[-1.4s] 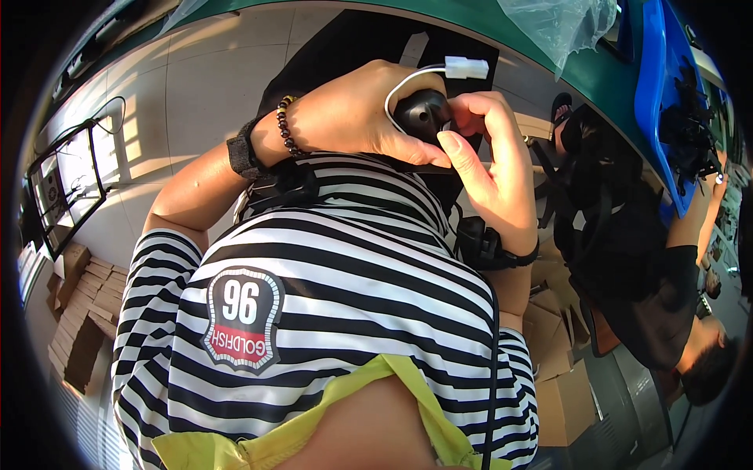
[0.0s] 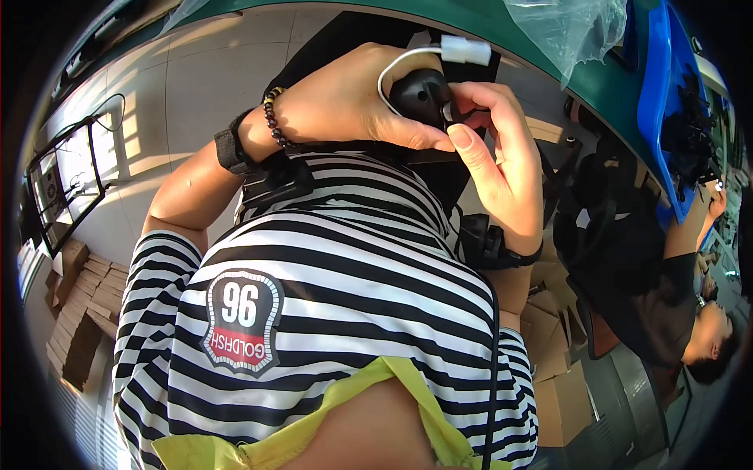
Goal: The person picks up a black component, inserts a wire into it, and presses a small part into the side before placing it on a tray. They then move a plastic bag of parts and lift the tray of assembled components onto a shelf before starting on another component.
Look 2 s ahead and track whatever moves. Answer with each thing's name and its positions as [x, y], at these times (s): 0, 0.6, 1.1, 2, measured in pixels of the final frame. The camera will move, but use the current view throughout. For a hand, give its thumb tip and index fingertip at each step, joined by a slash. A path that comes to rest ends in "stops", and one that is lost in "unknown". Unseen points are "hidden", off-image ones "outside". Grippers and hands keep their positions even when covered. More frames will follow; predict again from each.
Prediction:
black component with white wire: [420, 98] [425, 107] [422, 105] [433, 114]
left hand: [441, 151]/[435, 97] [447, 153]/[443, 100] [443, 152]/[434, 101] [432, 161]/[464, 88]
right hand: [445, 123]/[455, 92] [436, 114]/[448, 101] [435, 113]/[446, 97] [425, 135]/[433, 106]

